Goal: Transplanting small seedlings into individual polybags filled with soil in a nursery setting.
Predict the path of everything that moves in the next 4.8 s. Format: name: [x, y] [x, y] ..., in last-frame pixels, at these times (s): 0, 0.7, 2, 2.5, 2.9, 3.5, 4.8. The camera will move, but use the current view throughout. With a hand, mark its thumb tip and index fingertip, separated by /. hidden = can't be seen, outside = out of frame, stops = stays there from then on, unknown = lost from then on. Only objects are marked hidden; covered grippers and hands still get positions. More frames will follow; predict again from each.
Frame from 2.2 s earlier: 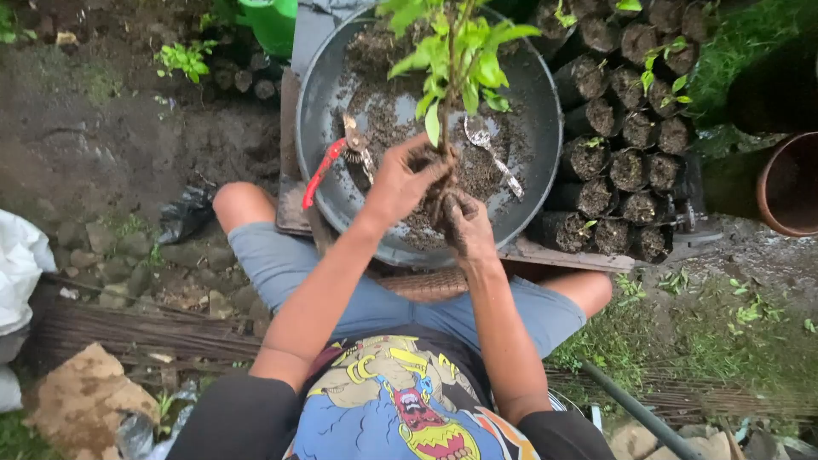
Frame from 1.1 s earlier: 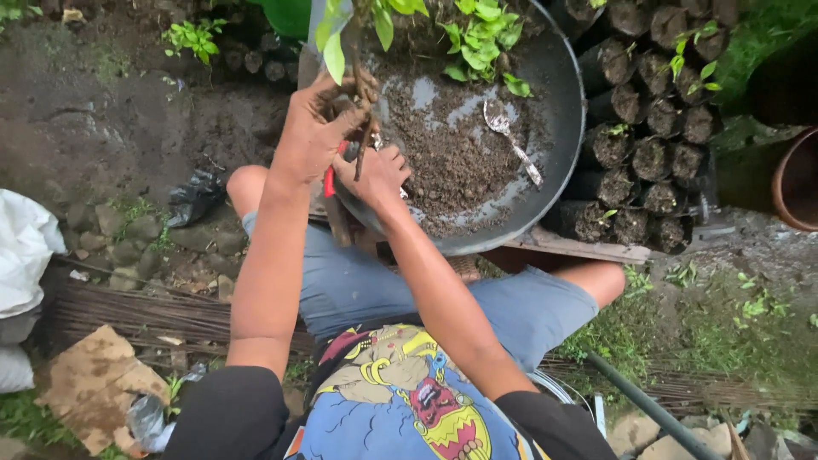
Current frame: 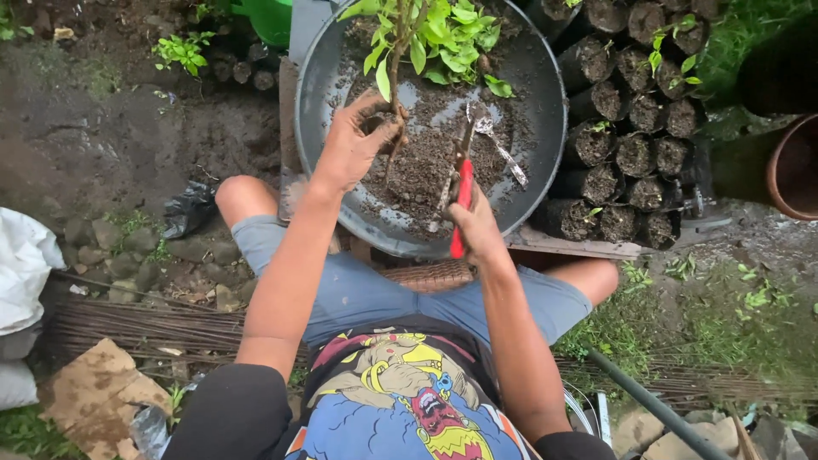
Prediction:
red-handled pruning shears: [461, 172] [484, 127] [503, 127] [502, 128] [491, 121] [482, 114] [506, 113]
long-stemmed bare-root seedling: [396, 64] [417, 79] [408, 70] stops
left hand: [390, 122]/[391, 108] [413, 122]/[417, 106] [412, 122]/[412, 110] [414, 124]/[414, 109] [418, 120]/[418, 105] [414, 119]/[413, 101] [416, 125]/[421, 117]
right hand: [443, 215]/[451, 196] [469, 189]/[490, 106] [475, 171]/[528, 92] [470, 178]/[520, 93] [463, 171]/[508, 81] [464, 164]/[495, 80] [485, 164]/[517, 72]

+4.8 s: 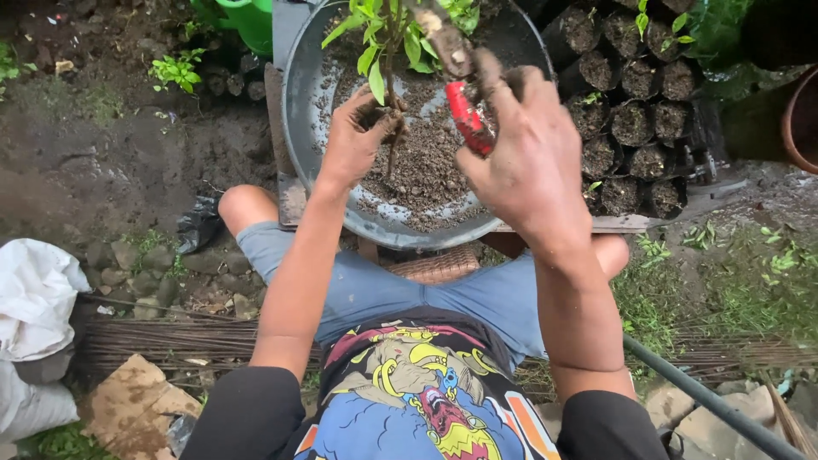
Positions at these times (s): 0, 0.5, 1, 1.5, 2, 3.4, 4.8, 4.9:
red-handled pruning shears: [468, 89] [447, 83] [446, 79] [448, 79] [450, 83] [436, 167] [450, 163] [450, 163]
long-stemmed bare-root seedling: [389, 61] [393, 63] [400, 65] [402, 67] [403, 68] [352, 56] outside outside
left hand: [399, 115]/[403, 107] [403, 113]/[405, 104] [405, 118]/[405, 110] [406, 123]/[407, 111] [409, 124]/[411, 118] [368, 87]/[371, 75] [572, 48]/[581, 28] [519, 63]/[523, 44]
right hand: [466, 146]/[487, 48] [453, 137]/[456, 63] [449, 129]/[450, 58] [450, 132]/[450, 65] [440, 128]/[445, 83] [423, 196]/[450, 147] [645, 26]/[642, 27] outside

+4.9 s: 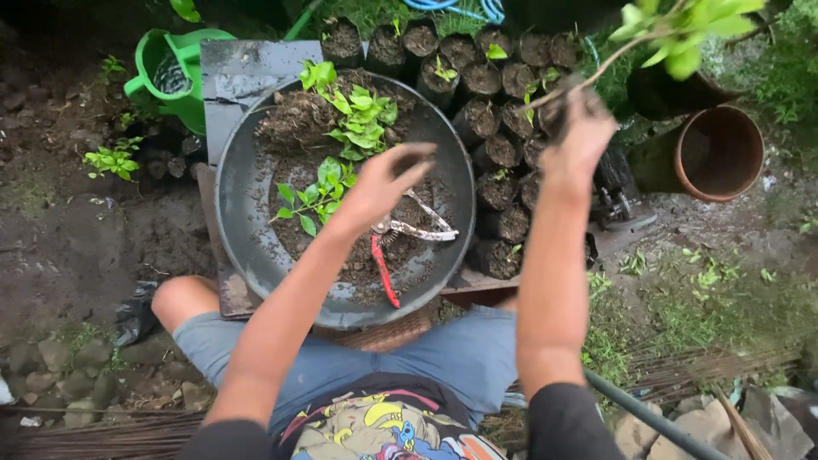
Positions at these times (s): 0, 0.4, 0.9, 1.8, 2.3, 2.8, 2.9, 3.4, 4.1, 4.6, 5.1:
long-stemmed bare-root seedling: [613, 59] outside hidden hidden hidden hidden hidden hidden hidden hidden hidden
small leafy sprig: [317, 201] [317, 201] [317, 201] [326, 202] [353, 179] [362, 180] [361, 177] [376, 179] [347, 166] [299, 172] [289, 170]
left hand: [430, 165]/[432, 147] [254, 258]/[256, 245] [303, 204]/[299, 192] [285, 210]/[288, 208] [334, 221]/[333, 217] [344, 220]/[344, 219] [342, 221]/[343, 218] [342, 240]/[330, 233] [343, 219]/[338, 210] [317, 212]/[318, 203] [304, 207]/[309, 202]
right hand: [566, 78]/[564, 87] outside [510, 63]/[502, 64] [368, 240]/[365, 229] [368, 212]/[369, 197] [358, 205]/[362, 196] [355, 205]/[358, 194] [371, 187]/[384, 184] [378, 192]/[378, 168] [374, 290]/[412, 272] [383, 280]/[409, 263]

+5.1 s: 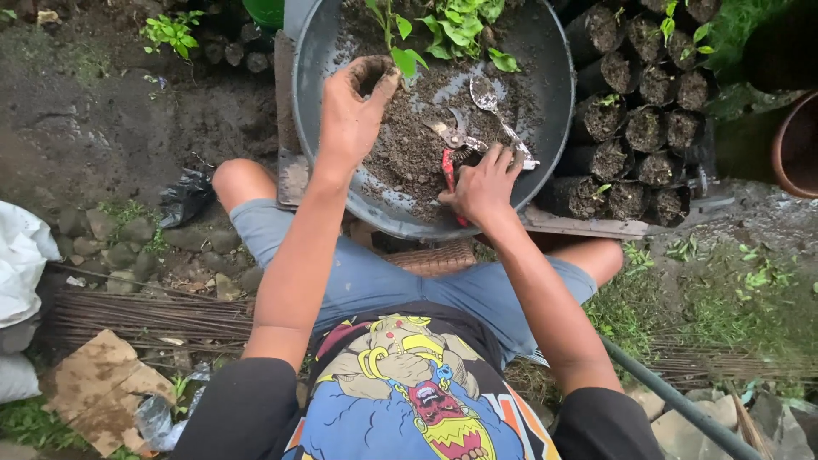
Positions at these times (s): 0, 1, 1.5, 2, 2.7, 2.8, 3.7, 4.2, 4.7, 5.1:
red-handled pruning shears: [460, 153] [486, 118] [495, 97] [497, 98] [496, 115] [494, 108] [509, 94] [507, 103] [502, 99] [509, 102]
small leafy sprig: [390, 26] [437, 20] [453, 9] [456, 9] [454, 6] [457, 7] [456, 6] [465, 12] [469, 16] hidden
left hand: [401, 72]/[398, 77] [440, 35]/[440, 36] [451, 30]/[449, 11] [454, 30]/[455, 28] [455, 31]/[453, 41] [456, 32]/[459, 40] [459, 37]/[462, 32] [460, 32]/[460, 18] [466, 33]/[467, 18] [455, 32]/[447, 1]
right hand: [438, 198]/[468, 186] [483, 166]/[487, 124] [485, 145]/[499, 80] [482, 139]/[495, 144] [483, 155]/[485, 137] [480, 148]/[487, 105] [483, 129]/[497, 90] [493, 140]/[523, 76] [492, 137]/[514, 80] [487, 137]/[520, 81]

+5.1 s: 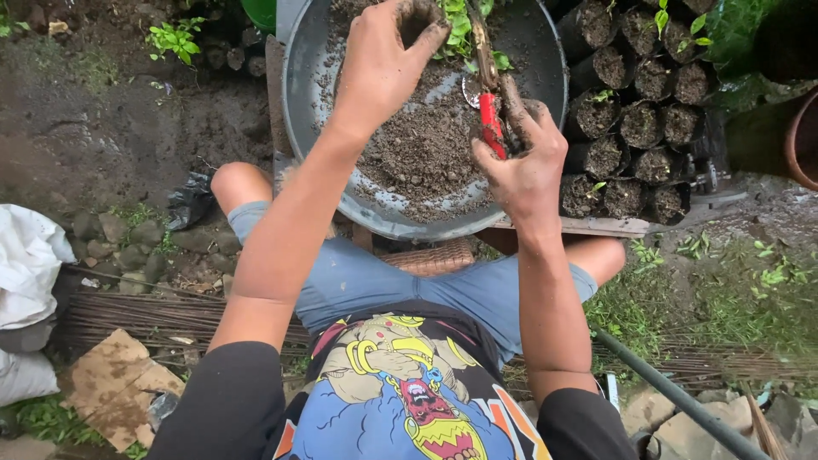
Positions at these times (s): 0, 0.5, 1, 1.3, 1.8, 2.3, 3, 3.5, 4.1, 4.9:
red-handled pruning shears: [492, 100] [485, 91] [483, 89] [490, 89] [493, 102] [497, 99] [511, 83] [499, 73] [521, 84] [498, 68]
left hand: [440, 30]/outside [436, 29]/outside [441, 28]/outside [445, 27]/outside [438, 17]/outside [436, 25]/outside [438, 34]/[445, 5] [438, 34]/outside [437, 25]/[445, 19] [442, 39]/[459, 31]
right hand: [475, 135]/[505, 78] [472, 124]/[500, 66] [472, 123]/[501, 66] [474, 123]/[504, 75] [479, 140]/[505, 83] [481, 136]/[519, 76] [486, 122]/[493, 95] [482, 117]/[486, 86] [498, 127]/[532, 62] [475, 104]/[492, 66]

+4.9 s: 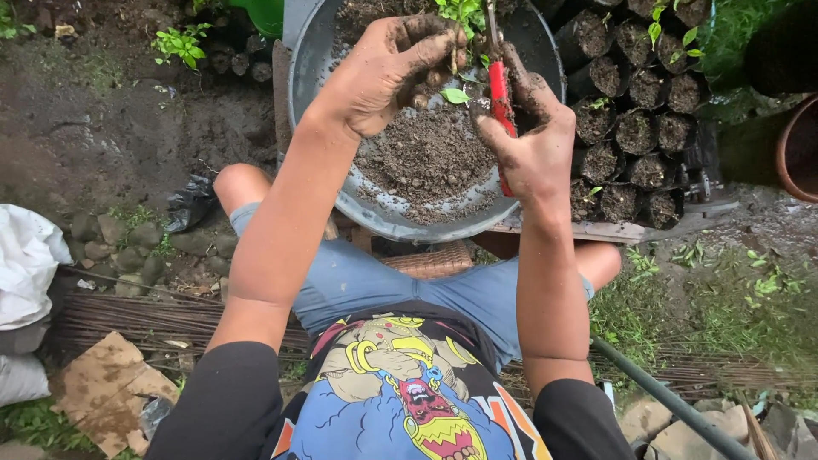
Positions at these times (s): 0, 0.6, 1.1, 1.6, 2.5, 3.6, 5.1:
red-handled pruning shears: [498, 74] [499, 73] [500, 75] [504, 73] [530, 61] [522, 45] [518, 61]
left hand: [446, 45]/[462, 39] [449, 49]/[465, 47] [452, 49]/[465, 46] [453, 48]/[464, 49] [458, 36]/[457, 36] [457, 36]/[450, 18] [439, 61]/[447, 59]
right hand: [476, 108]/[493, 72] [480, 107]/[490, 79] [481, 111]/[491, 89] [485, 110]/[496, 92] [507, 99]/[559, 23] [509, 86]/[549, 10] [502, 94]/[514, 47]

